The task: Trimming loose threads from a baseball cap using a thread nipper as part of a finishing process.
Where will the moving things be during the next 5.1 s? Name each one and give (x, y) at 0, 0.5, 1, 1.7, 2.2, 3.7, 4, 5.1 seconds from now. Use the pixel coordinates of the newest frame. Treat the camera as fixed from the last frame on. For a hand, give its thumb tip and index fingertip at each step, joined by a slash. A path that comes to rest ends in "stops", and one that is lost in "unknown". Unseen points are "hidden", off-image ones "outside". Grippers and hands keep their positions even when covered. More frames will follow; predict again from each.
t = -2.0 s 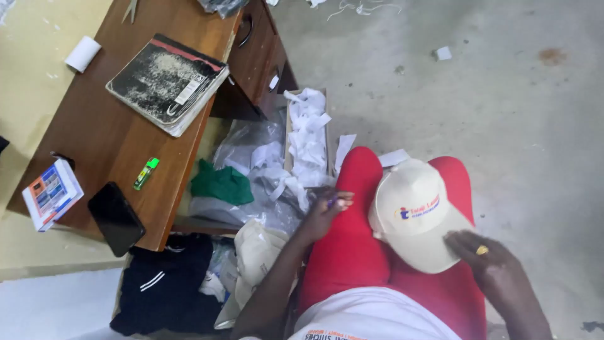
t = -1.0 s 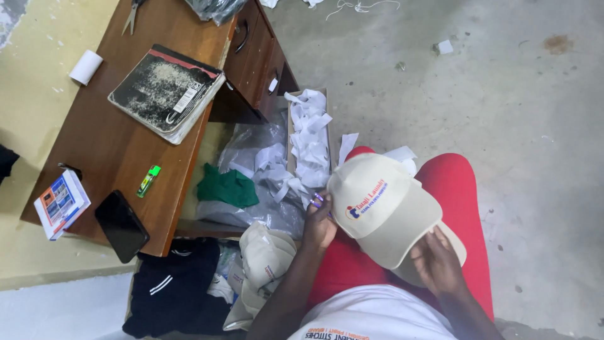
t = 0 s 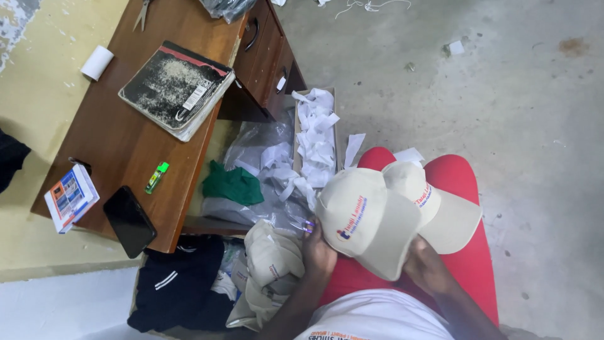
beige baseball cap with logo: (365, 220) (378, 229) (363, 232) stops
purple thread nipper: (309, 227) (321, 244) (346, 248) (348, 249) (349, 247) (348, 247) (350, 244) (351, 243)
left hand: (318, 220)/(319, 214) (326, 235)/(336, 241) (345, 255)/(346, 233) (350, 258)/(349, 234) (347, 256)/(350, 234) (347, 250)/(353, 233) stops
right hand: (418, 240)/(388, 226) (417, 252)/(391, 228) (389, 258)/(374, 231) (385, 259)/(371, 236) (387, 259)/(373, 234) (387, 261)/(378, 233) stops

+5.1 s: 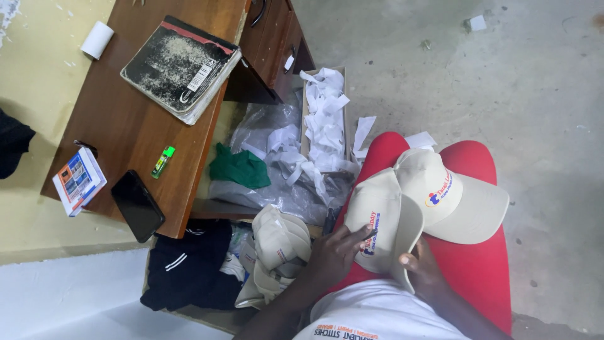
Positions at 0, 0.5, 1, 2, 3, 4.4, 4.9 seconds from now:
right hand: (401, 257)/(393, 228) (403, 259)/(392, 226) (407, 265)/(395, 229) (404, 271)/(390, 232) (403, 282)/(389, 242) (414, 233)/(391, 228) (413, 236)/(391, 228)

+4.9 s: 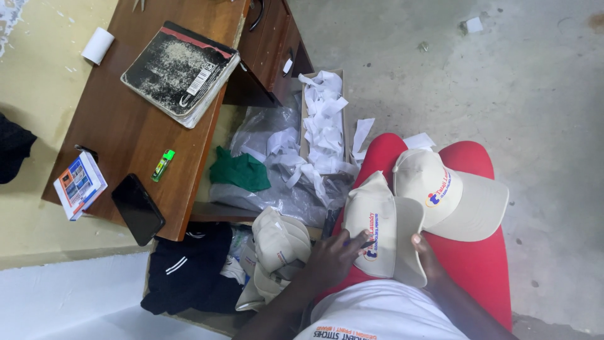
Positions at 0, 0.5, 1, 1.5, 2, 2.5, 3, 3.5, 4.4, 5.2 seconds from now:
purple thread nipper: (364, 245) (357, 240) (359, 237) (355, 243) (357, 238) (359, 241) (355, 240) (355, 240) (355, 238) (353, 233)
left hand: (357, 252)/(367, 233) (359, 246)/(368, 234) (356, 243)/(365, 228) (348, 245)/(354, 236) (353, 244)/(357, 232) (354, 246)/(359, 235) (353, 249)/(359, 236) (356, 248)/(361, 234) (354, 245)/(361, 234) (353, 243)/(359, 233)
right hand: (412, 236)/(390, 228) (413, 235)/(380, 221) (424, 242)/(386, 235) (412, 224)/(387, 223) (418, 214)/(390, 214) (422, 203)/(395, 219) (421, 208)/(389, 232) (419, 206)/(394, 229) (421, 207)/(394, 229) (420, 207)/(389, 227)

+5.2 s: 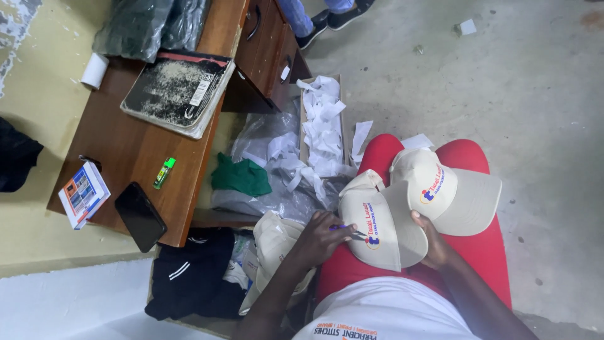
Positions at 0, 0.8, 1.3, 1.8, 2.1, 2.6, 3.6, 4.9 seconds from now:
right hand: (414, 204)/(385, 224) (413, 206)/(389, 227) (416, 210)/(393, 234) (408, 207)/(390, 222) (408, 206)/(389, 220) (411, 208)/(391, 223) (412, 210)/(392, 225) (409, 215)/(380, 213)

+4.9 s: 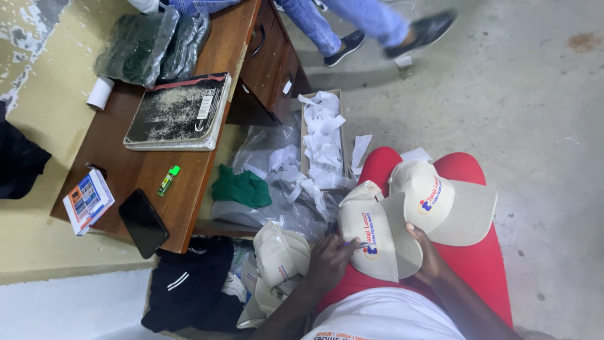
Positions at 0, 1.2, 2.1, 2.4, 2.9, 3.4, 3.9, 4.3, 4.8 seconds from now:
beige baseball cap with logo: (378, 232) (377, 224) (378, 225) (378, 225) (378, 225) (371, 227) (370, 222) (356, 214) (356, 223)
purple thread nipper: (354, 245) (360, 248) (356, 250) (355, 248) (356, 247) (333, 266) (318, 218) (300, 208) (299, 221)
left hand: (346, 249)/(358, 240) (350, 255)/(357, 242) (354, 253)/(364, 244) (358, 253)/(360, 241) (354, 254)/(360, 242) (350, 280)/(361, 284) (333, 218)/(346, 208) (309, 203)/(319, 193) (319, 222)/(324, 216)
right hand: (408, 224)/(379, 222) (407, 223)/(381, 221) (407, 221)/(381, 218) (405, 224)/(382, 220) (405, 225)/(382, 227) (406, 276)/(379, 229) (412, 279)/(377, 228) (402, 289)/(385, 246) (386, 261)/(386, 228)

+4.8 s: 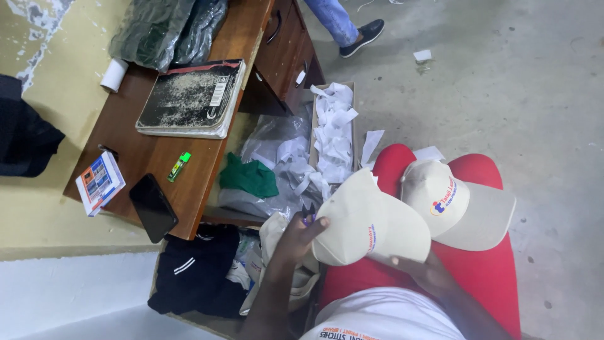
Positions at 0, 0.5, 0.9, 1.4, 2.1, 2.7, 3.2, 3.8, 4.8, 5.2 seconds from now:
beige baseball cap with logo: (368, 223) (277, 277) (276, 260) stops
beige baseball cap with logo: (455, 205) (449, 205) (447, 204) (404, 221) (412, 236) (398, 236) (405, 232) (393, 231) stops
purple thread nipper: (308, 216) (279, 236) (332, 203) (361, 218) (362, 231) (346, 198) (375, 224) (359, 240) stops
left hand: (328, 219)/(333, 212) (284, 243)/(283, 243) (337, 208)/(344, 202) (375, 212)/(382, 193) (373, 225)/(379, 218) (352, 184)/(351, 165) (380, 234)/(373, 207) (351, 242)/(366, 234) (364, 249)/(369, 240) (364, 248)/(369, 237)
right hand: (393, 261)/(395, 228) (492, 228)/(489, 225) (469, 214)/(465, 217) (427, 261)/(401, 232) (434, 250)/(410, 227) (431, 276)/(401, 254) (444, 266)/(407, 250) (421, 218)/(388, 217) (423, 209)/(392, 224) (421, 206)/(386, 221)

